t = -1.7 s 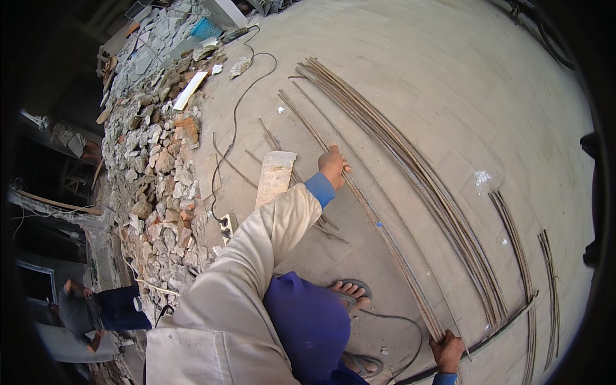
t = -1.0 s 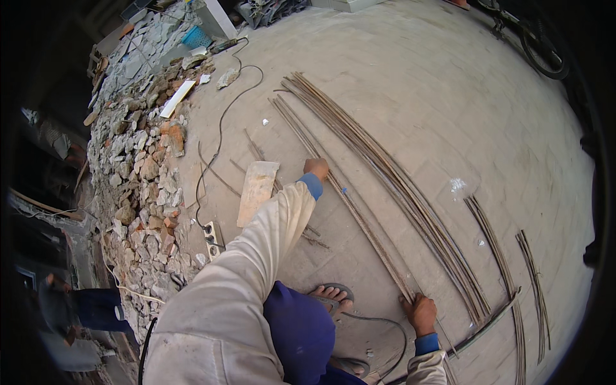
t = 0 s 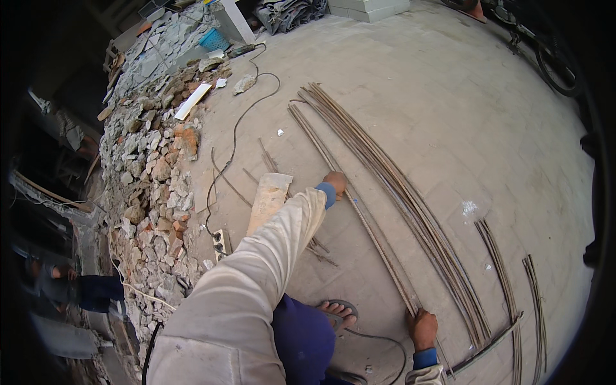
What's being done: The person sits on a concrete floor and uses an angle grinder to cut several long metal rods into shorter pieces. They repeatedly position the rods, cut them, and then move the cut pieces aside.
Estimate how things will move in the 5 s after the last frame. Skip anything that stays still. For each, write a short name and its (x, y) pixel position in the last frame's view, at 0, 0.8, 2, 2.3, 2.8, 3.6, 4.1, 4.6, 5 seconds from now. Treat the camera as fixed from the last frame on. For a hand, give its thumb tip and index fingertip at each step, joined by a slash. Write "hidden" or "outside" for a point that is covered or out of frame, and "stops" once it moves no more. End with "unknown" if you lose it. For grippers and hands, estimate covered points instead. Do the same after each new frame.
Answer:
bundle of long metal rods: (390, 265) (404, 292) (411, 326) (440, 359) stops
left hand: (349, 186)/(346, 188) (340, 173)/(333, 180) (327, 153)/(318, 163) (357, 156)/(344, 157) (461, 263)/(457, 256) outside outside outside (391, 335)/(397, 324)
right hand: (408, 313)/(417, 317) (430, 334)/(438, 328) (383, 363)/(393, 357) outside outside outside outside outside outside

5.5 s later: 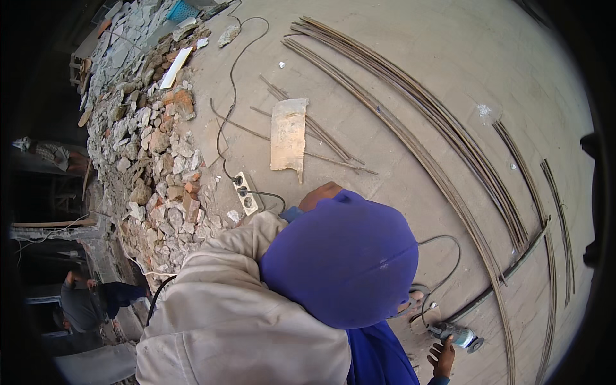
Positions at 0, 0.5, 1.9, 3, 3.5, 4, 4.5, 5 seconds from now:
corded angle grinder: (457, 335) (457, 335) (457, 335) (457, 335) (457, 335) (457, 334) (478, 337) (490, 331)
left hand: (342, 188)/(342, 181) (280, 253)/(283, 244) (383, 196)/(392, 199) (412, 228)/(419, 228) (401, 213)/(408, 213) (414, 227)/(420, 227) (440, 335)/(456, 323) (455, 344)/(464, 336)
right hand: (452, 335)/(443, 340) (427, 345)/(420, 349) (359, 335)/(368, 339) outside (434, 358)/(440, 355) (460, 331)/(446, 335) (470, 325)/(467, 325) (490, 323)/(487, 317)

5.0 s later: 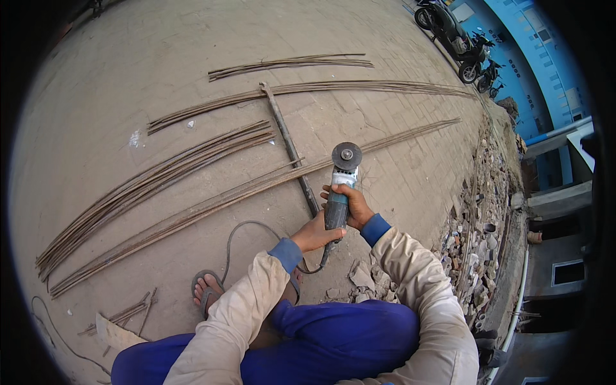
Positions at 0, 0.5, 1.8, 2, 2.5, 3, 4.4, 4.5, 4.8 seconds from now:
left hand: (344, 232)/(341, 217) (335, 238)/(323, 225) (274, 193)/(266, 183) (269, 190)/(265, 185) (268, 187)/(268, 183) (280, 191)/(276, 185) (277, 191)/(276, 190) stops
right hand: (334, 186)/(329, 187) (331, 192)/(330, 193) (330, 194)/(339, 187) stops

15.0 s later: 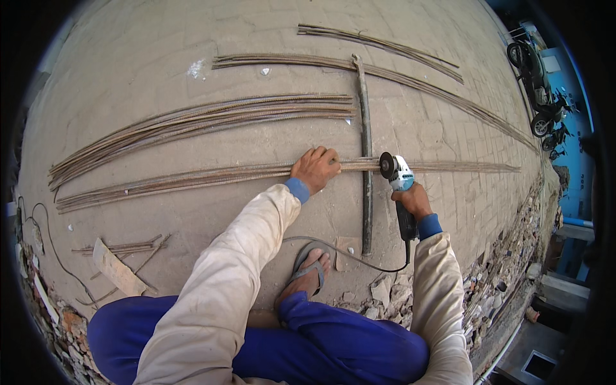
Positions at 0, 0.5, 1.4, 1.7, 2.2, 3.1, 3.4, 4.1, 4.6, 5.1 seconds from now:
bundle of long metal rods: (310, 167) (310, 168) (310, 168) (309, 169) (310, 168) (310, 169) (310, 167) (329, 168) stops
corded angle grinder: (402, 185) (402, 185) (401, 182) (401, 183) (402, 187) (400, 182) (401, 187) (400, 237) (392, 249) (402, 260)
left hand: (336, 175)/(336, 172) (334, 175)/(336, 172) (334, 176)/(336, 171) (335, 176)/(336, 172) (334, 176)/(338, 172) (334, 177)/(338, 172) (334, 177)/(337, 172) (374, 258)/(370, 252) (362, 272)/(357, 259) (366, 355)/(387, 344)
right hand: (394, 196)/(402, 193) (393, 196)/(401, 193) (391, 194)/(399, 192) (391, 196)/(398, 193) (393, 199)/(401, 196) (392, 194)/(399, 192) (392, 197)/(398, 196) (396, 229)/(392, 229) (394, 240)/(390, 240) (415, 251)/(404, 247)

